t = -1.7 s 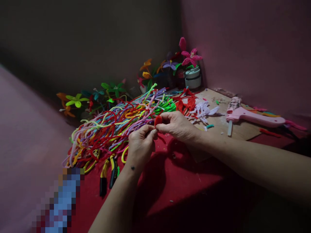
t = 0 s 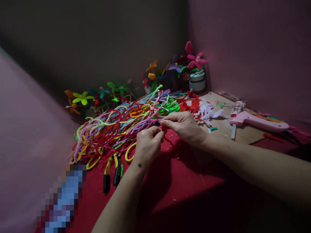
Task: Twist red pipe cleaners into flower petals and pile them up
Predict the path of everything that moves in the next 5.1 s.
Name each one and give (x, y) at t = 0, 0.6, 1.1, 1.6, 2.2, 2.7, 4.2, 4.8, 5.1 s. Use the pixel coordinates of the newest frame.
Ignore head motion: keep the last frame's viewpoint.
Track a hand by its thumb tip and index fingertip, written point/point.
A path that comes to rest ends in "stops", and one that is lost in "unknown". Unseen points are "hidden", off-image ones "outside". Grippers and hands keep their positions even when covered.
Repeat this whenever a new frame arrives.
red pipe cleaner petal: (163, 127) (162, 123) (160, 123) (157, 129) (160, 131) (164, 121) (169, 117) (171, 114) (165, 125)
left hand: (164, 133)/(163, 140) (166, 129)/(164, 137) (163, 129)/(165, 134) (157, 127)/(159, 127) (156, 125)/(156, 127) (161, 130)/(158, 136) (173, 133)/(172, 141) (174, 134)/(172, 141) (162, 129)/(163, 136)
right hand: (162, 122)/(162, 129) (162, 123)/(162, 129) (159, 125)/(161, 133) (155, 135)/(157, 142) (159, 135)/(164, 140) (161, 126)/(168, 131) (164, 122)/(168, 125) (166, 118)/(171, 124) (161, 126)/(166, 131)

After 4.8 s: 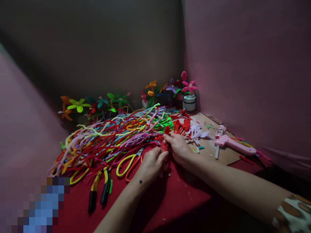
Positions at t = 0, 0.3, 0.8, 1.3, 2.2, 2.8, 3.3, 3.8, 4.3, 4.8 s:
red pipe cleaner petal: (167, 133) (161, 142) (162, 141) (162, 141) (160, 141) (159, 144) (159, 144) (147, 166) (156, 154) (154, 156)
scissors with yellow and red handles: (132, 164) (132, 164) (138, 161) (133, 164) (150, 165) (149, 168) (150, 168) hidden hidden hidden
left hand: (168, 151)/(166, 158) (158, 145)/(157, 152) (134, 160)/(133, 158) (125, 171)/(130, 161) (144, 171)/(149, 158) (144, 170)/(148, 165) (140, 173)/(143, 173) unknown
right hand: (162, 136)/(166, 141) (157, 143)/(161, 147) (158, 145)/(161, 149) (158, 145)/(161, 147) (156, 150)/(161, 147) (153, 151)/(157, 149) (153, 152)/(157, 150) (151, 176)/(153, 176) (160, 164)/(167, 163) (158, 165)/(164, 164)

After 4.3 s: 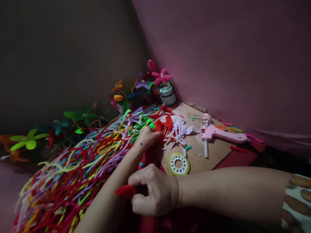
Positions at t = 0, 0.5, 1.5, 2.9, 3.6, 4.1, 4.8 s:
right hand: (134, 203)/(143, 199) (132, 205)/(142, 200) (132, 207)/(140, 202) (130, 206)/(135, 204) (131, 204)/(137, 202) (133, 205)/(141, 199) (132, 206)/(141, 200)

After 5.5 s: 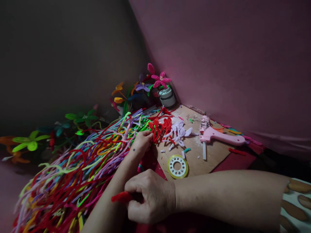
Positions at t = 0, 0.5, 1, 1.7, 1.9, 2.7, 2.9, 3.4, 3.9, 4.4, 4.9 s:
red pipe cleaner petal: (122, 197) (122, 197) (122, 197) (138, 156) (134, 162) (125, 153) (129, 150) (129, 152) (128, 152) (129, 151) (125, 137)
left hand: (155, 134)/(151, 138) (155, 134)/(151, 138) (155, 135)/(152, 139) (136, 146)/(142, 150) (137, 158)/(137, 160) (129, 159)/(130, 159) (134, 162)/(135, 165) (134, 163)/(134, 166) (133, 163)/(134, 164) (134, 163)/(133, 167) (136, 148)/(133, 152)
right hand: (127, 209)/(136, 205) (129, 208)/(138, 203) (129, 207)/(140, 202) (136, 166)/(136, 169) (135, 172)/(135, 175) (132, 170)/(135, 176) (133, 165)/(135, 174) (131, 171)/(133, 175) (127, 171)/(131, 176) (132, 173)/(132, 176) (134, 177)/(134, 181)

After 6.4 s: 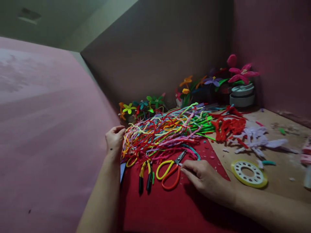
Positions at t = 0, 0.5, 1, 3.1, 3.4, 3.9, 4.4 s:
long red pipe cleaner: hidden hidden hidden (148, 118) (159, 109) (212, 122) (211, 138)
left hand: (125, 129)/(124, 128) (132, 130)/(129, 132) (122, 122)/(121, 125) (133, 116)/(135, 117) (131, 116)/(131, 114) (213, 145)/(212, 141) (212, 146)/(208, 145)
right hand: (183, 171)/(188, 180) (184, 174)/(187, 184) (184, 175)/(186, 185) (154, 124)/(150, 124) (167, 118)/(165, 116) (214, 134)/(218, 132) (214, 138)/(220, 136)

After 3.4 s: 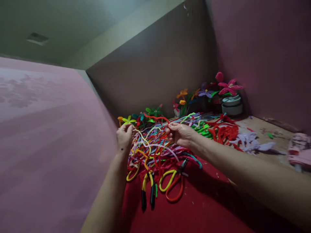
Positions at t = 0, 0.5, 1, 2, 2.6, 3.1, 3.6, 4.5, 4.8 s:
long red pipe cleaner: (161, 119) (210, 130) (211, 144) (184, 146) (182, 151) (192, 146) (191, 140) (186, 147) (185, 149)
left hand: (133, 126)/(133, 125) (213, 150)/(211, 147) (212, 151)/(208, 151) (153, 152)/(155, 153) (139, 148)/(140, 149) (175, 145)/(174, 143) (185, 141)/(186, 143) (188, 150)/(188, 151) (189, 150)/(189, 152)
right hand: (168, 127)/(166, 126) (213, 141)/(216, 138) (213, 145)/(218, 142) (207, 126)/(207, 125) (213, 132)/(216, 132) (215, 124)/(217, 124) (193, 137)/(192, 136) (191, 157)/(194, 165) (190, 163)/(198, 166)

